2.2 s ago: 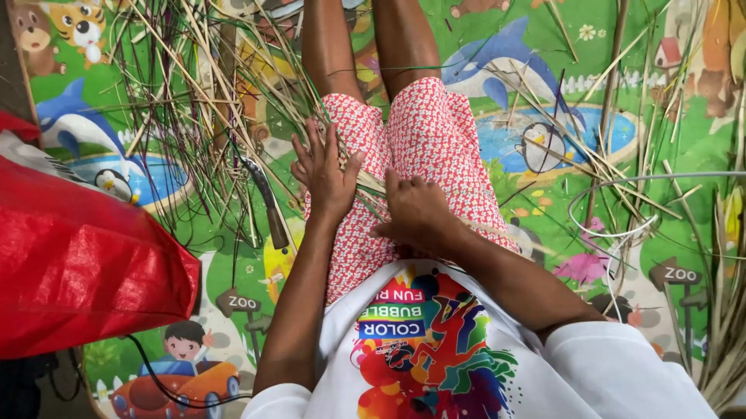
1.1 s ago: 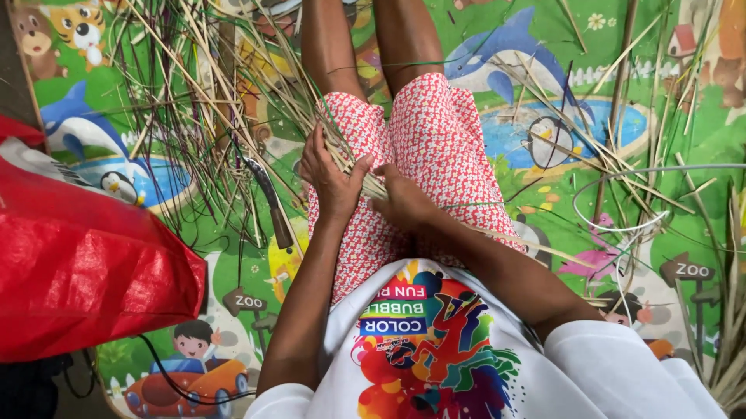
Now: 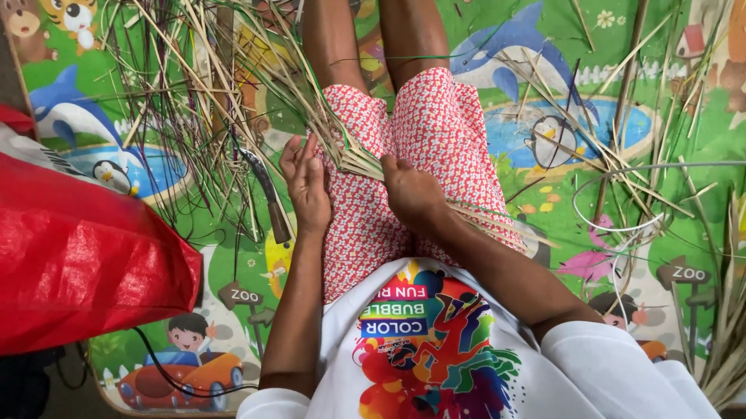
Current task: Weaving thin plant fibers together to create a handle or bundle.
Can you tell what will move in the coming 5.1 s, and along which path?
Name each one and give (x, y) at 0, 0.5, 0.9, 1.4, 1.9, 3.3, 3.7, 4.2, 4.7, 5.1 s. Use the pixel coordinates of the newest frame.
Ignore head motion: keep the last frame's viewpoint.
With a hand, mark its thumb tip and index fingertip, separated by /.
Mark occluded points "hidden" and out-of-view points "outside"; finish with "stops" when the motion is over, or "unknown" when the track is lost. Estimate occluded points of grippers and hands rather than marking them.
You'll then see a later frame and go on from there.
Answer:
partly woven bundle of straw and green fibers: (357, 161) (353, 167) (347, 173) (343, 181) (345, 178) (349, 179) (348, 172) (354, 173) (356, 181) (369, 178)
left hand: (315, 160)/(314, 135) (301, 149)/(323, 165) (316, 121)/(331, 125) (306, 113)/(328, 109) (309, 108)/(317, 138) (262, 49)/(226, 61) (291, 121)/(286, 106) (362, 179)/(351, 157) (363, 175)/(358, 166) (300, 170)/(287, 150)
right hand: (385, 183)/(388, 169) (373, 186)/(373, 192) (370, 202)/(375, 193) (385, 207)/(375, 184) (400, 227)/(393, 210) (355, 201)/(371, 187) (355, 197)/(364, 188) (359, 193)/(367, 186) (359, 201)/(370, 188) (493, 92)/(524, 67)

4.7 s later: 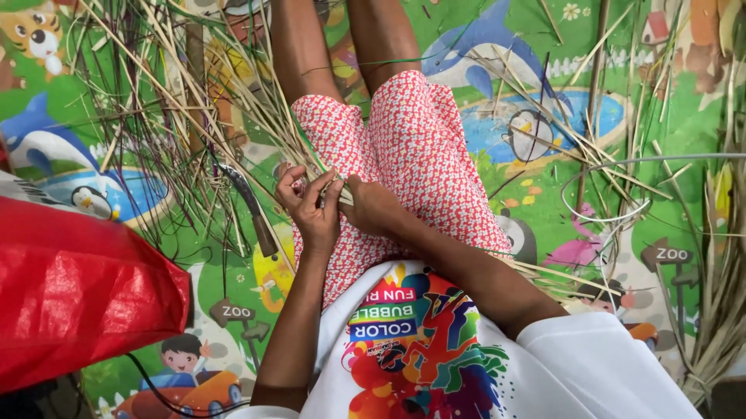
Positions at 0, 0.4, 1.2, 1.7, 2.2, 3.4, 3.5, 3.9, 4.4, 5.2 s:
partly woven bundle of straw and green fibers: (332, 189) (375, 183) stops
short pale fiber strip: hidden hidden hidden hidden hidden (222, 81) (222, 106) (388, 35) (450, 132) (450, 132)
bunch of loose straw offcuts: (580, 142) (580, 142) (580, 142) (572, 142) (563, 118) (599, 154) (598, 150) (542, 86) (550, 80) (556, 70)
left hand: (341, 181)/(335, 173) (276, 183)/(262, 163) (302, 162)/(296, 147) (302, 160)/(291, 143) (337, 151)/(336, 128) (212, 137)/(207, 129) (225, 134)/(220, 127) (364, 80)/(336, 23) (343, 115)/(336, 85) (355, 139)/(354, 117)
right hand: (341, 207)/(351, 193) (464, 88)/(491, 61) (436, 96)/(425, 93) (548, 124)/(565, 119) (488, 82)/(470, 75) (599, 177)/(603, 181) (595, 174)/(597, 178) (520, 105)/(516, 93) (567, 85)/(565, 96) (592, 91)/(580, 92)

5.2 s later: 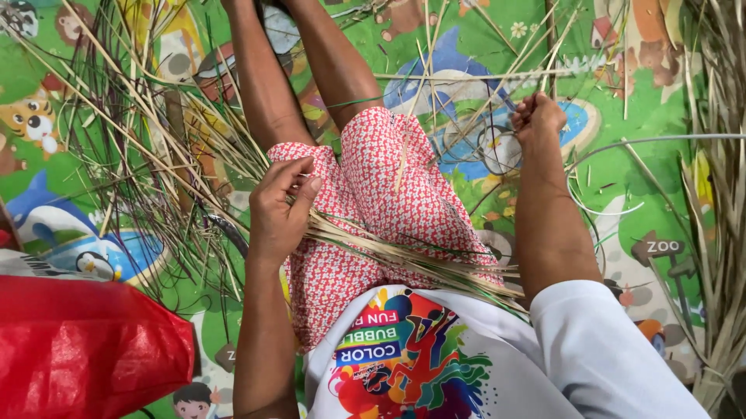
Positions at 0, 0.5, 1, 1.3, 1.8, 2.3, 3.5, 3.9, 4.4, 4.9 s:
pale flat fiber strip: hidden (351, 127) (329, 196) (325, 178) (287, 226) (253, 260) (167, 227) (196, 257) (200, 216) (305, 146)
bunch of loose straw offcuts: (507, 81) (481, 88) (481, 88) (481, 88) (481, 88) (479, 78) (491, 98) (489, 116) (415, 83) (412, 107)
left hand: (316, 179)/(313, 159) (354, 163)/(364, 174) (319, 195)/(328, 219) (313, 221)/(334, 247) (208, 314)/(236, 346) (254, 302)/(260, 283) (175, 267)/(169, 262) (158, 262)/(143, 261) (231, 216)/(195, 184) (289, 188)/(291, 198)
right hand: (548, 95)/(537, 97) (366, 184)/(357, 184) (335, 194)/(323, 189) (345, 127)/(340, 130) (424, 69)/(418, 77) (477, 55)/(474, 45) (490, 109)/(499, 110) (493, 110)/(497, 114) (421, 88)/(421, 89) (309, 177)/(305, 155)

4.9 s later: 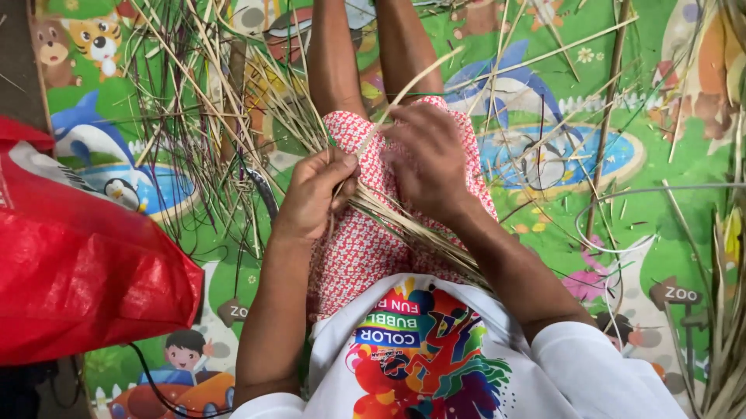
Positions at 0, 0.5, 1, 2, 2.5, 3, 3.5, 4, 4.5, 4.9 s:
pale flat fiber strip: (379, 122) (387, 163) (281, 219) (342, 175) (357, 185) (359, 158) (361, 154) (362, 166) (355, 167) (344, 180)
long curved pale fiber strip: hidden hidden hidden (387, 126) (422, 112) (411, 104) (397, 127) (385, 127) (377, 127) (370, 121)
left hand: (352, 159)/(351, 169) (362, 211)/(361, 219) (262, 268)/(265, 277) (339, 183)/(353, 180) (329, 196)/(350, 203) (333, 222)/(344, 216) (351, 198)/(350, 181) (348, 199)/(344, 189) (345, 195)/(343, 190) (339, 192)/(340, 189)
right hand: (378, 153)/(380, 129) (429, 84)/(422, 91) (550, 59)/(542, 57) (364, 174)/(360, 156) (390, 142)/(389, 134) (388, 139)/(384, 134) (365, 155)/(357, 155) (361, 163)/(353, 162) (360, 170)/(347, 165) (352, 169)/(347, 165)

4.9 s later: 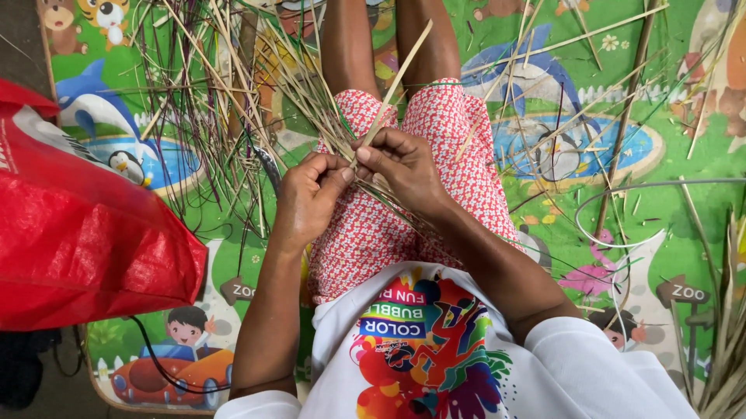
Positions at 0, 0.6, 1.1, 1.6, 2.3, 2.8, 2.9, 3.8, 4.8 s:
long curved pale fiber strip: (386, 102) (406, 109) (418, 117) (420, 113) (385, 112) (387, 116) (386, 116) (391, 116) (394, 115)
left hand: (350, 176)/(351, 173) (342, 167)/(347, 167) (327, 167)/(334, 168) (332, 170)/(333, 170) (352, 186)/(348, 177) stops
right hand: (364, 152)/(360, 148) (364, 143)/(367, 142) (364, 146)/(368, 143) (366, 147)/(368, 140) (362, 151)/(371, 152) (366, 153)/(374, 157) stops

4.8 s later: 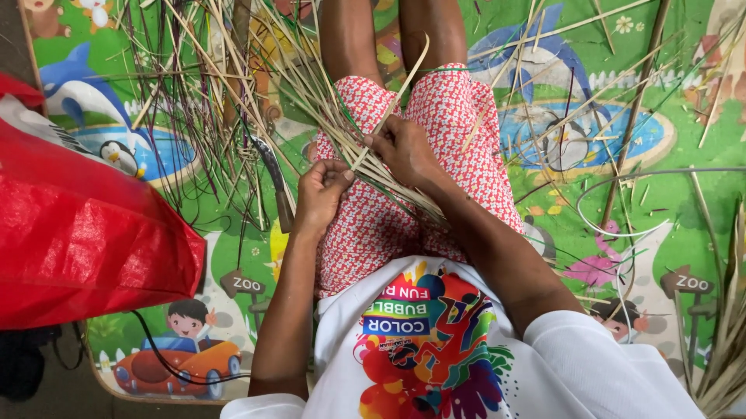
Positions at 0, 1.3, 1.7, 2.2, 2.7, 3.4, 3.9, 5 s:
long curved pale fiber strip: (393, 105) (394, 102) (397, 103) (369, 114) (375, 108) (379, 117) (390, 120) (385, 116)
right hand: (368, 141)/(378, 147) (366, 144)/(375, 146) (368, 143)/(376, 149) (369, 170)/(367, 160) (366, 161)/(358, 156) (364, 197)/(363, 186) (367, 198)/(366, 188) (365, 171)/(366, 168)

